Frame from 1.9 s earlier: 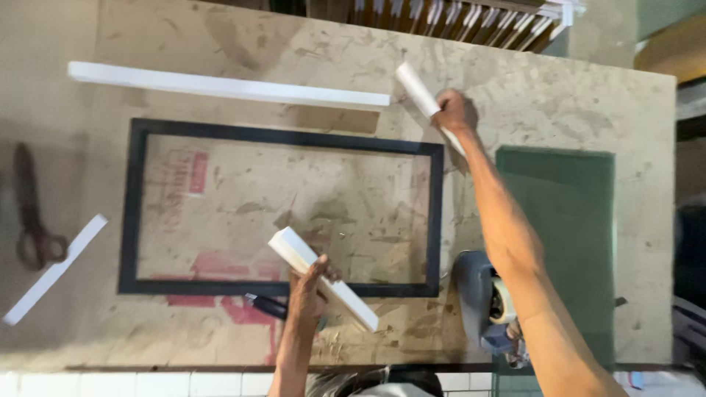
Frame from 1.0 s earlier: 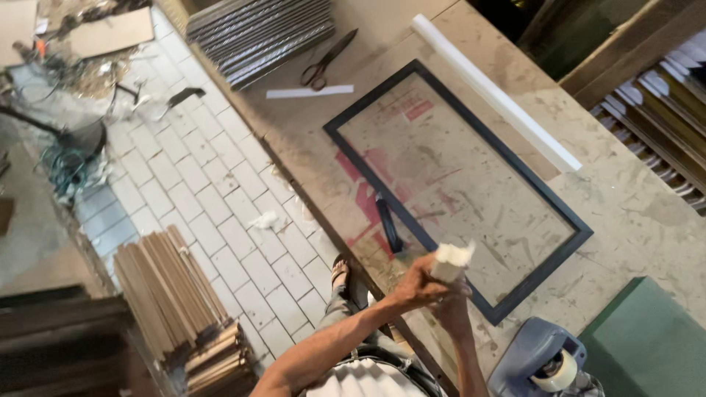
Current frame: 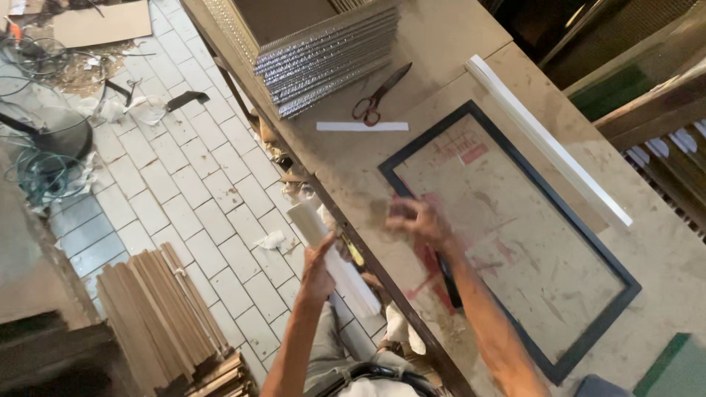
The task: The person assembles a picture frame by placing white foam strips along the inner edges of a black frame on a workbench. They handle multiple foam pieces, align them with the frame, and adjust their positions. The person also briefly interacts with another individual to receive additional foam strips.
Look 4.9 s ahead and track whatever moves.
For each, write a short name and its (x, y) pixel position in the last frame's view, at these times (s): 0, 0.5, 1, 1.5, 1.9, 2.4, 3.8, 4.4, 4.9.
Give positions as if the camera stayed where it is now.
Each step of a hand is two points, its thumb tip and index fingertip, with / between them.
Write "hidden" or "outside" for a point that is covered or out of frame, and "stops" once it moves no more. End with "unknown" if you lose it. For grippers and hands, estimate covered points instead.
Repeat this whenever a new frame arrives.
bundle of short white strips: (334, 260) (295, 262) (341, 238) (389, 249) (411, 261) (390, 279) (421, 27) (410, 49) (410, 49)
single short white strip: (362, 126) (370, 140) (364, 186) hidden hidden hidden hidden hidden hidden
left hand: (333, 234)/(337, 234) (285, 238)/(294, 238) (336, 212)/(348, 213) (415, 266)/(410, 248) (430, 278)/(435, 238) (404, 233)/(401, 215) (356, 180)/(356, 173) (349, 189)/(351, 186) (361, 181)/(359, 171)
right hand: (388, 225)/(389, 206) (391, 155)/(395, 118) (399, 223)/(398, 212) (387, 298)/(394, 273) (388, 274)/(395, 253) (375, 316)/(377, 305) (429, 59)/(435, 19) (421, 58)/(442, 35) (497, 354)/(524, 357)

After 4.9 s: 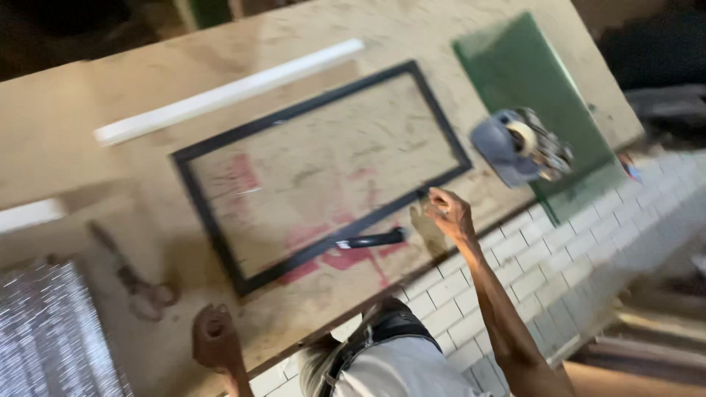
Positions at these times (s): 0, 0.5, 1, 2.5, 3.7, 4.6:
black picture frame with glass: (323, 176) (338, 165) (320, 179) (315, 197) (315, 197) (322, 181)
black utility knife: (371, 239) (371, 239) (366, 248) hidden (445, 120) (445, 120)
plaid cloth rag: (549, 147) (549, 147) (549, 147) (549, 147) (549, 147) (379, 197)
left hand: (221, 306)/(206, 306) (228, 271)/(207, 279) (218, 285)/(203, 291) outside (217, 288)/(203, 285) (202, 257)/(196, 260)
right hand: (426, 207)/(432, 185) (439, 161)/(455, 149) (382, 251)/(380, 236) (241, 317)/(236, 312) (509, 183)/(527, 163) (379, 225)/(372, 199)

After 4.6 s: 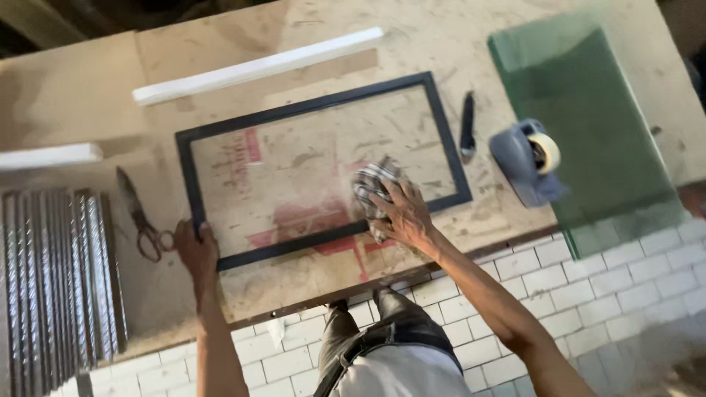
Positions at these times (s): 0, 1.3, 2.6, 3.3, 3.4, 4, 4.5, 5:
black picture frame with glass: (324, 169) (328, 168) (320, 178) (330, 173) (328, 175) (305, 188) (312, 180) (312, 180)
plaid cloth rag: (378, 194) (239, 211) (234, 244) (466, 235) (482, 229) (456, 215) (400, 248) (419, 248)
left hand: (205, 220)/(201, 222) (213, 236)/(195, 227) (189, 239)/(196, 217) (206, 224)/(189, 213) (205, 227)/(187, 214) (219, 224)/(200, 215) (405, 240)/(417, 229) (428, 237)/(427, 227)
right hand: (376, 223)/(373, 195) (232, 232)/(202, 219) (222, 275)/(205, 252) (480, 219)/(475, 211) (495, 207)/(494, 200) (457, 199)/(461, 188) (503, 260)/(526, 243) (522, 210)/(549, 191)

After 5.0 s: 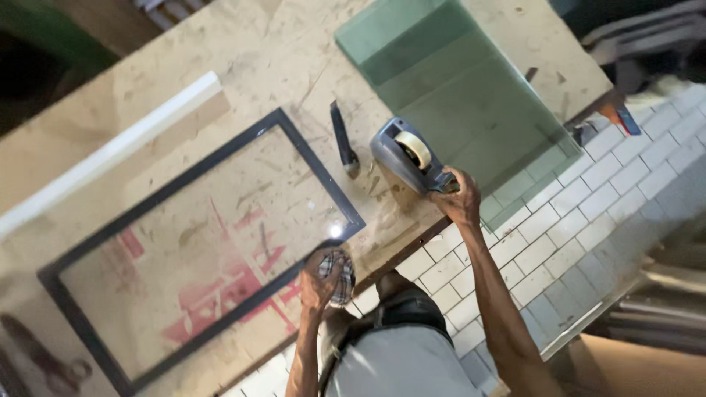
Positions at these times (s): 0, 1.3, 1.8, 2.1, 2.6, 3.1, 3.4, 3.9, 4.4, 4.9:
black utility knife: (343, 138) (322, 134) (93, 319) (18, 341) (35, 334) stops
plaid cloth rag: (335, 276) (247, 394) (144, 393) outside outside stops
bundle of long white strips: (105, 158) (105, 158) (105, 158) (105, 158) (105, 158) (101, 159) (113, 161) (117, 160) (142, 210) (293, 325)
left hand: (341, 261)/(337, 250) (222, 386)/(219, 384) (124, 393)/(112, 386) (89, 388)/outside (63, 367)/(29, 376) (40, 210)/(12, 190) (72, 192)/(59, 177) (70, 188)/(57, 177) (94, 257)/(74, 242) outside/(206, 383)
right hand: (430, 193)/(445, 167) (312, 153)/(317, 127) (66, 356)/(55, 326) outside (170, 129)/(153, 104) (180, 110)/(152, 88) (181, 116)/(170, 104) (185, 113)/(178, 102) (237, 147)/(219, 134) (379, 280)/(380, 271)

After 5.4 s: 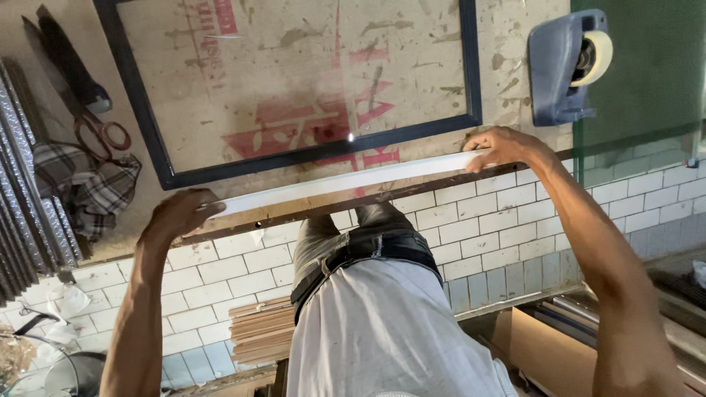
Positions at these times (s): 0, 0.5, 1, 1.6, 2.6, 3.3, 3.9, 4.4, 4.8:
black picture frame with glass: (296, 64) (296, 64) (296, 64) (296, 64) (296, 64) (296, 64) (296, 64) (296, 64) (312, 59)
bundle of long white strips: (344, 182) (345, 186) (352, 182) (341, 184) (340, 180) (328, 176) (336, 169) stops
left hand: (226, 207)/(218, 211) (238, 226)/(230, 194) (250, 226)/(240, 192) (244, 209)/(247, 191) (234, 213)/(231, 197) (211, 212)/(206, 196) (202, 203)/(208, 192) (198, 200)/(183, 181) (156, 137)/(141, 136)
right hand: (467, 171)/(465, 157) (469, 167)/(464, 150) (468, 162)/(458, 150) (466, 167)/(466, 144) (462, 160)/(461, 146) (459, 159)/(459, 143) (453, 152)/(450, 134) (461, 143)/(470, 113) (461, 78)/(470, 64)

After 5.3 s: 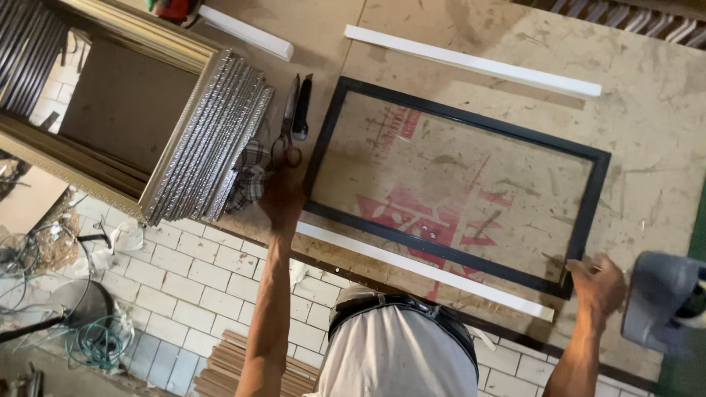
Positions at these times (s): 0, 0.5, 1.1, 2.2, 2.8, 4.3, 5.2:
black picture frame with glass: (453, 185) (355, 125) (355, 125) (355, 125) (355, 125) hidden hidden
plaid cloth rag: (252, 176) (208, 192) (239, 320) outside hidden (208, 170) hidden
left hand: (300, 177)/(291, 170) (212, 215)/(199, 215) (217, 317)/(212, 293) outside/(99, 385) outside (150, 288)/(148, 282) outside
right hand: (568, 260)/(590, 261) (465, 189)/(455, 201) (264, 291)/(262, 291) (20, 381)/(25, 375) unknown

